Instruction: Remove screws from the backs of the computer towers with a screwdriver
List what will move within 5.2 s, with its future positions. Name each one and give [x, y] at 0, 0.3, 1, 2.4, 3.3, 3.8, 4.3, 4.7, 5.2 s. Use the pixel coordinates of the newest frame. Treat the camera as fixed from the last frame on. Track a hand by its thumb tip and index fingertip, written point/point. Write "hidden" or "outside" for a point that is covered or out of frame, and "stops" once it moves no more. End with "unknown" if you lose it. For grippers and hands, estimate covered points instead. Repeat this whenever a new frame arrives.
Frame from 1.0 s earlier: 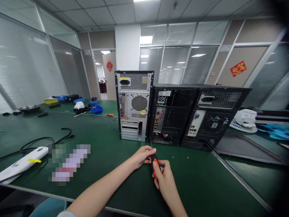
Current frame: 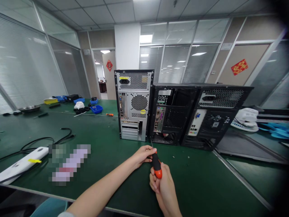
right hand: [162, 161]/[157, 167] [162, 162]/[157, 168] [155, 166]/[153, 169] [155, 167]/[156, 170] [159, 170]/[163, 166] [154, 175]/[161, 162] [153, 174]/[154, 161] [152, 172]/[153, 163] [150, 171]/[151, 164]

